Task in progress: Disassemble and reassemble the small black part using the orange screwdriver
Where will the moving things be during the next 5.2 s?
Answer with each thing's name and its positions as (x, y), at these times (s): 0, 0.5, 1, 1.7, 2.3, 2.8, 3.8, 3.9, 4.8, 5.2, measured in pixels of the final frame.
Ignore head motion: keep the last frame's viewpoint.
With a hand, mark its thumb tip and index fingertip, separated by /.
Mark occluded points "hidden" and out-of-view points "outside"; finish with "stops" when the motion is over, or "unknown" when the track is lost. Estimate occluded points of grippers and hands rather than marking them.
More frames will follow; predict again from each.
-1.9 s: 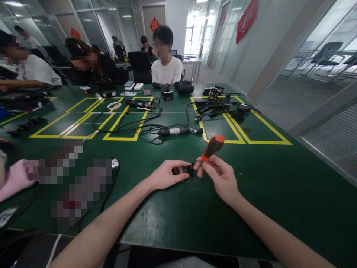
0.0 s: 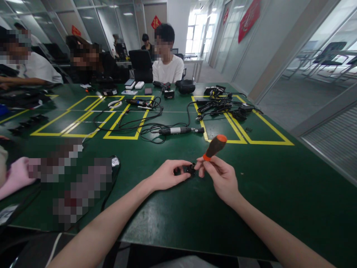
right hand: (204, 161)/(198, 163) (202, 162)/(199, 166) (202, 162)/(197, 169) (201, 162)/(202, 165) (199, 164)/(201, 167) stops

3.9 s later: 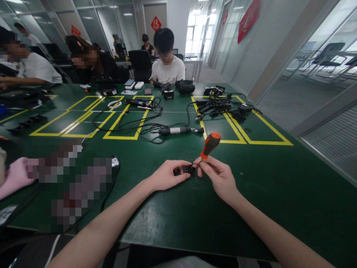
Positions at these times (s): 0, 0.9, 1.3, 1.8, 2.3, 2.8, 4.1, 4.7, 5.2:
orange and black screwdriver: (209, 148) (209, 152) (210, 151) (210, 157) (219, 153) (212, 150) (216, 153) (215, 157) (217, 158)
right hand: (200, 163)/(195, 166) (196, 165)/(197, 167) (198, 164)/(199, 165) (197, 167)/(199, 169) (198, 165)/(201, 165) (199, 164)/(199, 163) (199, 164)/(198, 168) (200, 167)/(202, 169) (201, 167)/(203, 172)

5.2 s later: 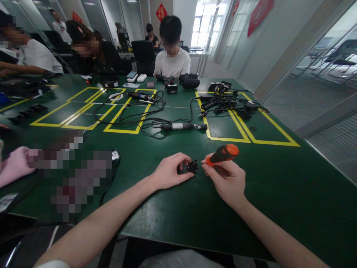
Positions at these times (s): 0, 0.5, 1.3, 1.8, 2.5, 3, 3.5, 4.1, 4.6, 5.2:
orange and black screwdriver: (220, 156) (223, 155) (219, 152) (221, 152) (213, 148) (205, 148) (202, 146) (201, 136) (203, 136) (205, 138)
left hand: (192, 176)/(191, 166) (192, 175)/(190, 165) (192, 175)/(190, 165) (192, 174)/(191, 165) (190, 172)/(192, 161) (186, 154)/(189, 137) (205, 147)/(237, 131) (210, 139)/(203, 137) (217, 139)/(236, 133) (224, 107)/(207, 139)
right hand: (203, 164)/(204, 170) (203, 164)/(203, 166) (202, 163)/(204, 165) (201, 162)/(204, 164) (199, 161)/(199, 163) (198, 159)/(195, 160) (198, 158)/(192, 159) (186, 169)/(183, 159) (183, 169)/(186, 164) (181, 170)/(182, 164)

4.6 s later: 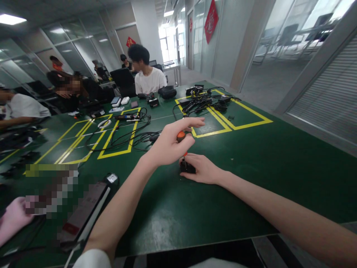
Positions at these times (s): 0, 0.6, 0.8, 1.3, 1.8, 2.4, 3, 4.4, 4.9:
orange and black screwdriver: (181, 138) (181, 139) (184, 142) (183, 149) (183, 145) (182, 153) (184, 156) (188, 156) (183, 154)
left hand: (192, 137)/(206, 128) (186, 112)/(182, 140) (190, 123)/(189, 135) (194, 132)/(188, 138) (187, 141)/(183, 139) (192, 148)/(178, 146) (200, 155)/(181, 148) (199, 159)/(203, 157) (192, 148)/(192, 148)

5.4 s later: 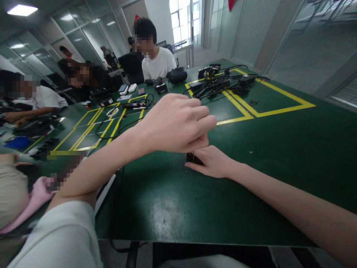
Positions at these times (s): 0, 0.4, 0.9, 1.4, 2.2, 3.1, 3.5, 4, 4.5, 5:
orange and black screwdriver: (194, 144) (197, 141) (204, 132) (205, 120) (181, 134) (198, 129) (206, 125) (211, 162) (214, 172) (191, 132)
small black plastic part: (194, 159) (194, 156) (195, 157) (197, 160) (191, 155) (191, 161) (187, 163) (191, 166) (190, 164) (186, 160)
left hand: (210, 127)/(198, 134) (222, 120)/(210, 125) (239, 113)/(223, 126) (234, 90)/(218, 127) (180, 120)/(197, 135) (176, 139)/(184, 136) (193, 174)/(200, 157) (201, 175)/(203, 164) (202, 172)/(201, 161) (198, 169)/(195, 158)
right hand: (184, 164)/(190, 160) (185, 163)/(190, 160) (185, 162)/(190, 160) (184, 164)/(190, 162) (187, 161)/(193, 157) (192, 158)/(197, 162) (196, 159)/(197, 165) (201, 169)/(201, 173) (198, 165)/(197, 169) (198, 154)/(197, 156)

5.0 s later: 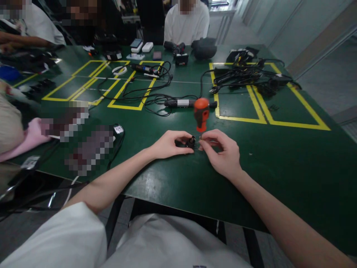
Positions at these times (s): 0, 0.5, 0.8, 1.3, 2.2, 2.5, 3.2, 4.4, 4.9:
orange and black screwdriver: (201, 118) (246, 117) (235, 121) (222, 115) (207, 120) (222, 124) (220, 117) (225, 123) (224, 125)
right hand: (200, 141)/(199, 142) (204, 140)/(200, 144) (202, 142)/(198, 147) (200, 141)/(198, 147) (196, 142)/(195, 140) (197, 143)/(197, 143) (199, 138)/(202, 135) (208, 137)/(205, 141) (207, 138)/(205, 141)

